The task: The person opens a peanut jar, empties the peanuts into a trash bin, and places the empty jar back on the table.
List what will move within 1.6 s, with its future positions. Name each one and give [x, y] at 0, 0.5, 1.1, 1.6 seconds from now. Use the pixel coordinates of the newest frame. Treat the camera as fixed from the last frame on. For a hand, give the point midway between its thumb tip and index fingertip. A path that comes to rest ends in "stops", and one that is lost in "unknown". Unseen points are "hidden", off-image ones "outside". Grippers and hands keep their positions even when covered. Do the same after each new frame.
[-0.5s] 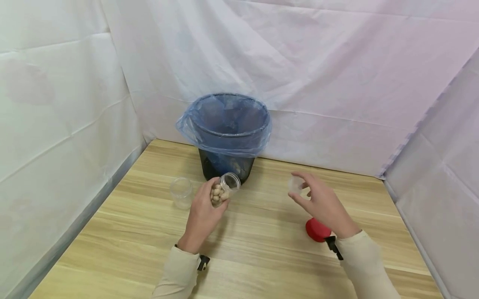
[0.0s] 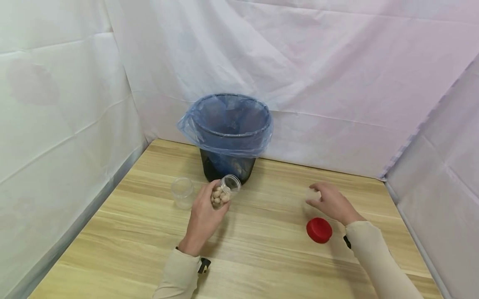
clear plastic peanut jar: [225, 191] [224, 190] [220, 171] [217, 122]
left hand: [224, 193] [225, 191] [220, 170] [216, 119]
right hand: [308, 196] [314, 206] [311, 187] [298, 152]

